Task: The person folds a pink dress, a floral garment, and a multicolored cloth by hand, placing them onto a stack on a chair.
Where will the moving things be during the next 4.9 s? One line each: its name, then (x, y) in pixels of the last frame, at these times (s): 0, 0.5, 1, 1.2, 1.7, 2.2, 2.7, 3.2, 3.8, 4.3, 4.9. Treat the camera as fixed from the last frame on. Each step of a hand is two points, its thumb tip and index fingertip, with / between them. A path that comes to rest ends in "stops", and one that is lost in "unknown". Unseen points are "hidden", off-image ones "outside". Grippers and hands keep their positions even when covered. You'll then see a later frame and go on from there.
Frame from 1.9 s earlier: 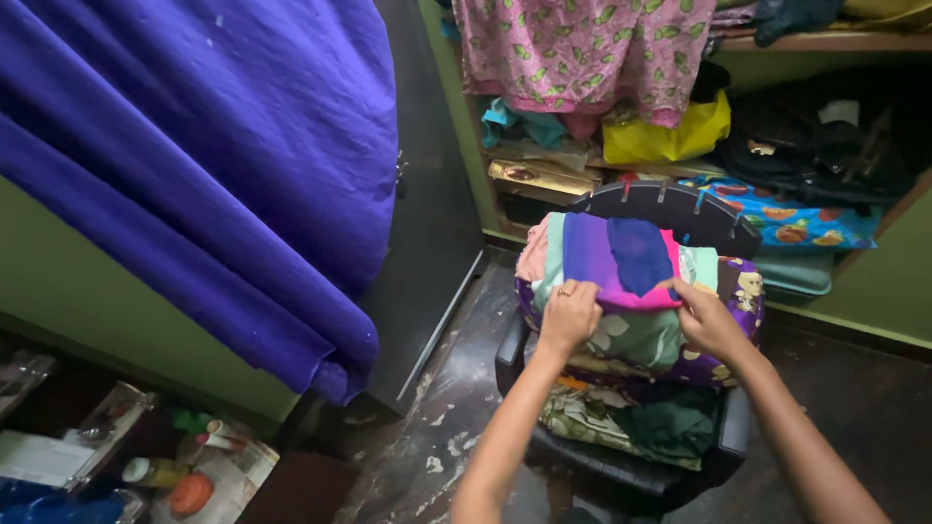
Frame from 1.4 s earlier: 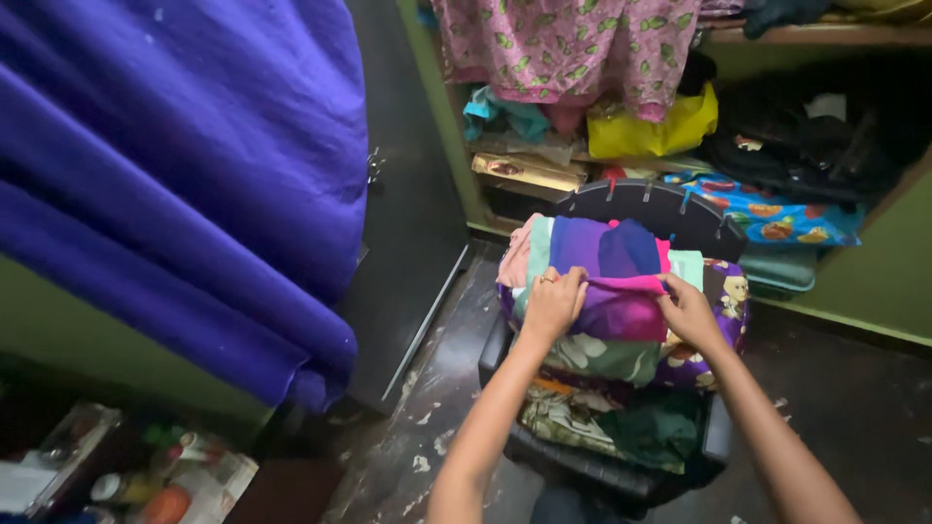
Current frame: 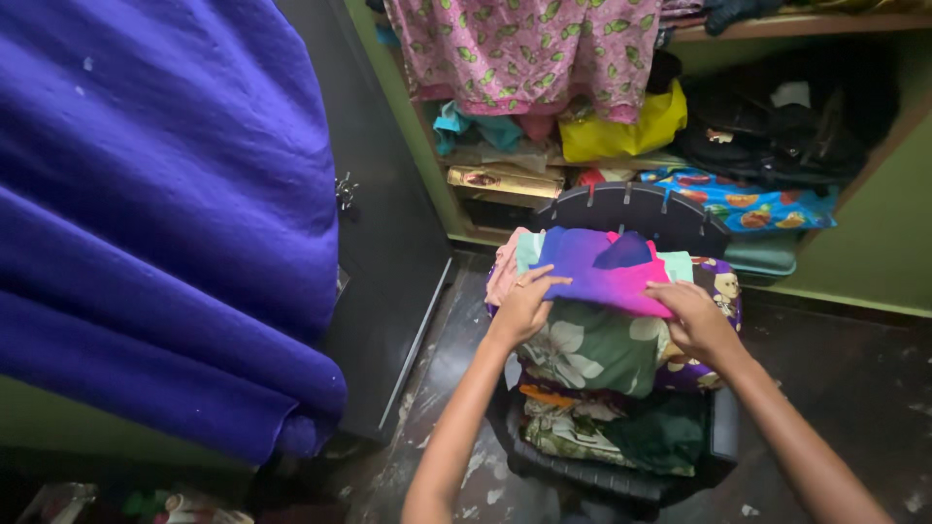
pink, purple and navy gradient cloth: (603, 271) (616, 314) (629, 309) (629, 317) (606, 235) (585, 232) (578, 210) (586, 196) (596, 229) (561, 228) (604, 223)
green floral garment: (590, 345) (590, 345) (590, 345) (581, 365) (613, 306) (624, 296) (628, 314) stops
left hand: (547, 304)/(565, 283) (565, 297)/(569, 285) (575, 291)/(577, 274) (575, 294)/(578, 277) (551, 258)/(552, 246) (569, 237)/(562, 231) (567, 203)/(566, 193) (539, 153)/(550, 143) (522, 172)/(533, 156) (509, 190)/(525, 177) (550, 166)/(562, 153)
right hand: (669, 319)/(646, 292) (651, 306)/(647, 295) (623, 362)/(678, 347) (605, 378)/(625, 369) (634, 275)/(641, 273) (657, 256)/(694, 233) (578, 324)/(592, 279) (601, 320)/(616, 276) (596, 361)/(570, 330) (598, 295)/(592, 262) (668, 274)/(670, 219)

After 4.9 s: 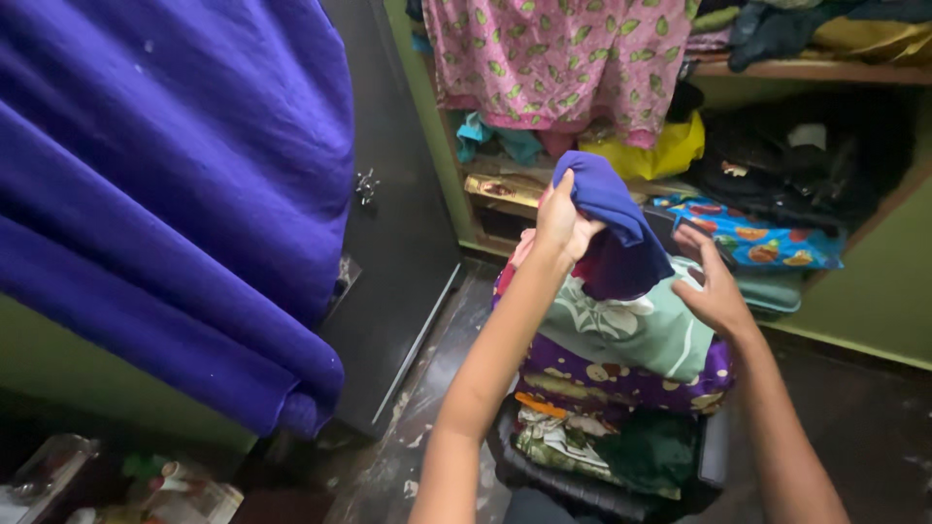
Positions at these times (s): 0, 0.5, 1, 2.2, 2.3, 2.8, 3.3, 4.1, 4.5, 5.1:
pink, purple and navy gradient cloth: (615, 230) (633, 269) (630, 286) (640, 248) (637, 246) (604, 279) (623, 274) (670, 225) (694, 171) (630, 285)
left hand: (568, 171)/(580, 160) (546, 197)/(554, 201) (538, 217)/(540, 224) (559, 266)/(589, 218) (557, 274)/(613, 218) (588, 255)/(574, 215) (626, 215)/(618, 179) (623, 155)/(632, 151) (613, 153)/(626, 140) (571, 293)/(577, 285)
right hand: (672, 285)/(679, 233) (731, 278)/(711, 243) (713, 243)/(702, 244) (755, 160)/(745, 149) (744, 152)/(735, 139) (632, 227)/(629, 215) (643, 238)/(634, 208) (745, 148)/(723, 136) (777, 189)/(747, 162) (685, 315)/(663, 302)

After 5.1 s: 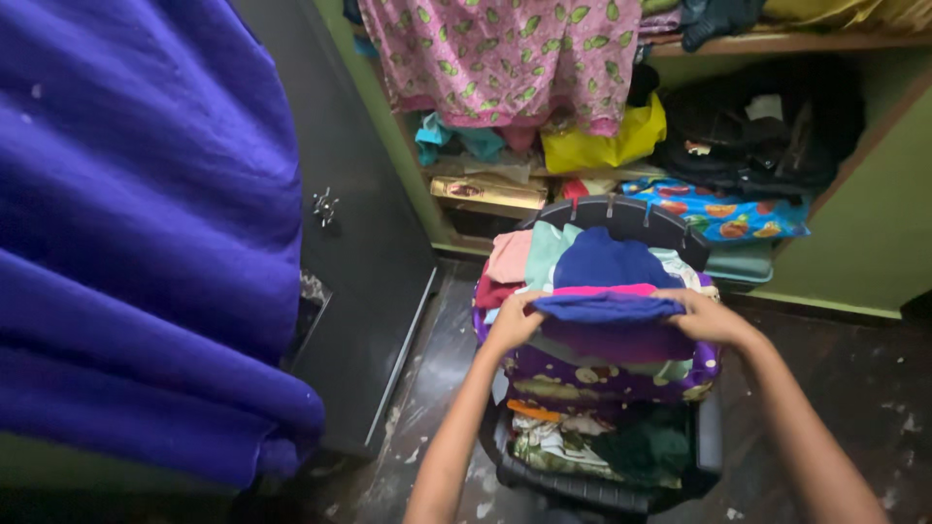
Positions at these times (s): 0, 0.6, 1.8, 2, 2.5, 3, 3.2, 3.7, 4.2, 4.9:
pink, purple and navy gradient cloth: (607, 294) (612, 278) (644, 257) (647, 277) (624, 302) (600, 287) (601, 282) (606, 284) (599, 313) (603, 330)
left hand: (548, 309)/(554, 299) (570, 233)/(565, 211) (586, 246)/(615, 207) (585, 273)/(653, 240) (556, 290)/(560, 268) (555, 245)/(551, 233) (558, 229)/(557, 218) (560, 263)/(559, 248) (552, 347)/(552, 318) (584, 357)/(571, 332)
right hand: (666, 319)/(643, 308) (647, 252)/(654, 229) (697, 230)/(679, 201) (691, 225)/(678, 202) (659, 249)/(655, 239) (643, 245)/(646, 233) (651, 241)/(652, 230) (665, 272)/(662, 257) (636, 336)/(632, 316) (597, 302)/(612, 314)

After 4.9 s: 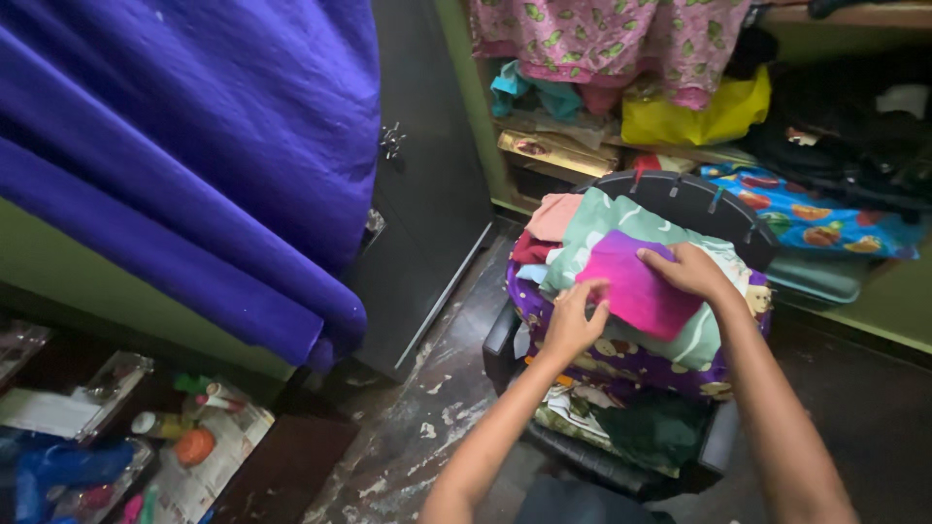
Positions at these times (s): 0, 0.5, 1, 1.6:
pink, purple and navy gradient cloth: (638, 284) (695, 387) outside outside
left hand: (610, 303)/(603, 278) (694, 366)/(699, 358) outside outside
right hand: (639, 257)/(653, 273) (713, 329)/(706, 321) outside outside

